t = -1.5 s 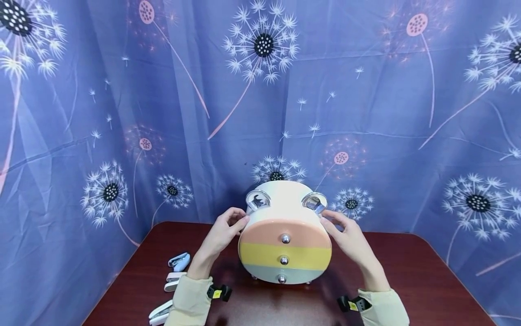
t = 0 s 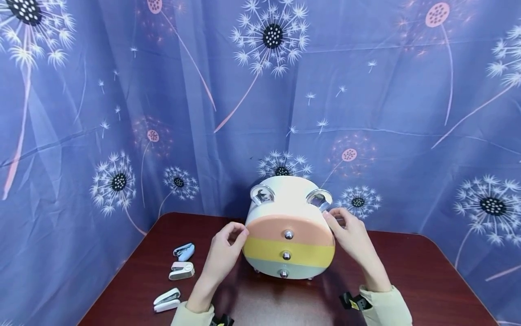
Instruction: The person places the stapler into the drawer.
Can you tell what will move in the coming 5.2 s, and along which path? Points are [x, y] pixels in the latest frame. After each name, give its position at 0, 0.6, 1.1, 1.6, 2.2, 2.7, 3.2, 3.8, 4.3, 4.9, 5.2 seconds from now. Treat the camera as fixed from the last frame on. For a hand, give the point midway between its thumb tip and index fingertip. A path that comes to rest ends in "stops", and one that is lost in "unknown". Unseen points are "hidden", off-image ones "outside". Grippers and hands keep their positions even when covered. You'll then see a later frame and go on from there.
yellow drawer with silver knob: [287, 253] [287, 253] [289, 252] [288, 252] [289, 252] [288, 252] [288, 258] [288, 269] [287, 277] [288, 283] [288, 284]
left hand: [251, 231] [283, 259] [291, 255] [291, 257] [291, 257] [290, 259] [289, 270] [290, 285] [289, 300] [289, 312] [289, 316]

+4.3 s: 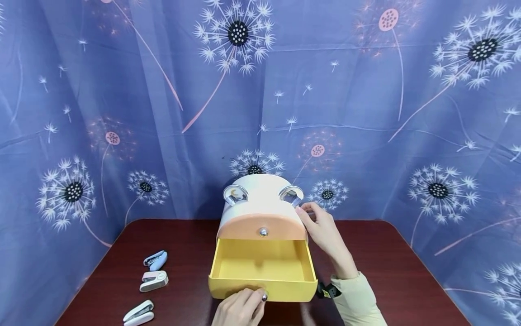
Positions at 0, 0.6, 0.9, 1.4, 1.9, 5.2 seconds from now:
white mini stapler: [139, 314] [139, 314] [139, 314] [139, 314] hidden [148, 306]
left hand: [265, 297] [266, 308] [266, 313] [256, 325] [179, 300] [154, 309]

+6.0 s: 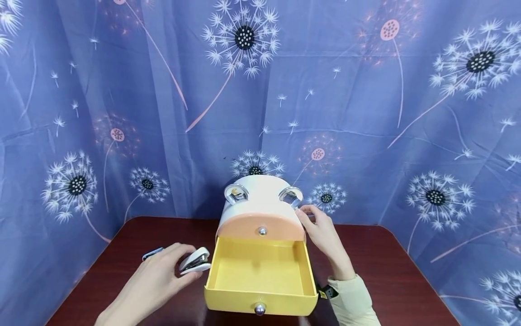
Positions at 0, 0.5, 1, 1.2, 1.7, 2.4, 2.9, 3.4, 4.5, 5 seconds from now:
white mini stapler: [195, 261] [237, 246] [279, 255] [283, 267] [291, 270] [291, 279] stops
left hand: [203, 265] [242, 249] [280, 259] [283, 267] [290, 269] [293, 284] [294, 280] [294, 276] [207, 240] [170, 251]

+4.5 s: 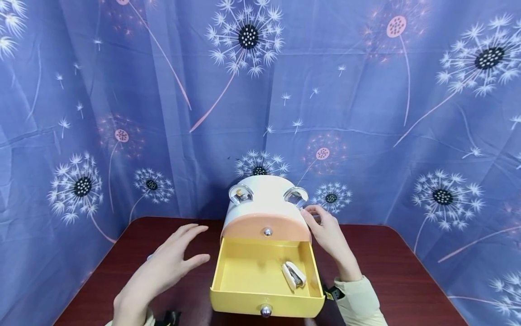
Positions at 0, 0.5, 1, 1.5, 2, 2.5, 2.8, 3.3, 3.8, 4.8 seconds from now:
pale pink mini stapler: [158, 276] [158, 276] [158, 276] [161, 279] [163, 281] [169, 276] [172, 273] [184, 260] [197, 251] [218, 248]
left hand: [212, 241] [174, 252] [162, 262] [164, 273] [167, 279] unknown

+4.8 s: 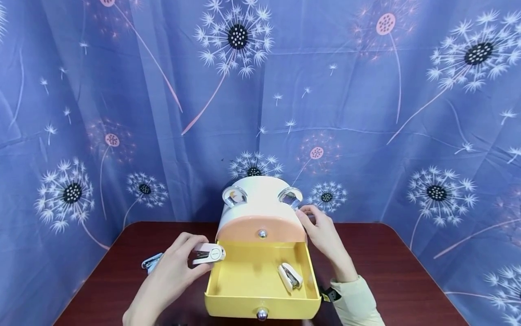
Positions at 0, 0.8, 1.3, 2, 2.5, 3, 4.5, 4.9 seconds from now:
pale pink mini stapler: [209, 254] [245, 254] [259, 269] [265, 282] stops
left hand: [213, 254] [248, 256] [260, 271] [268, 276] [271, 279] [269, 272] [164, 247] [156, 256]

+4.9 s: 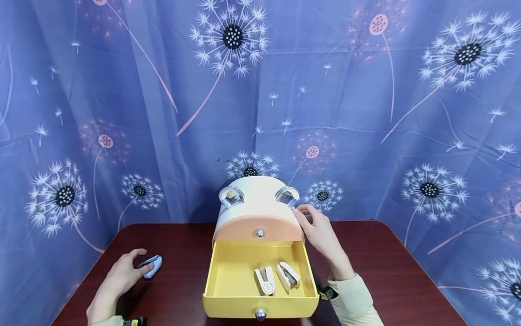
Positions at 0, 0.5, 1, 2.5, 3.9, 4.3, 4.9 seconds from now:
light blue mini stapler: [151, 266] [153, 264] [151, 265] [167, 241] [231, 253] [237, 261] [239, 266]
left hand: [152, 258] [157, 267] [153, 273] [173, 243] [236, 260] [240, 265] [240, 272]

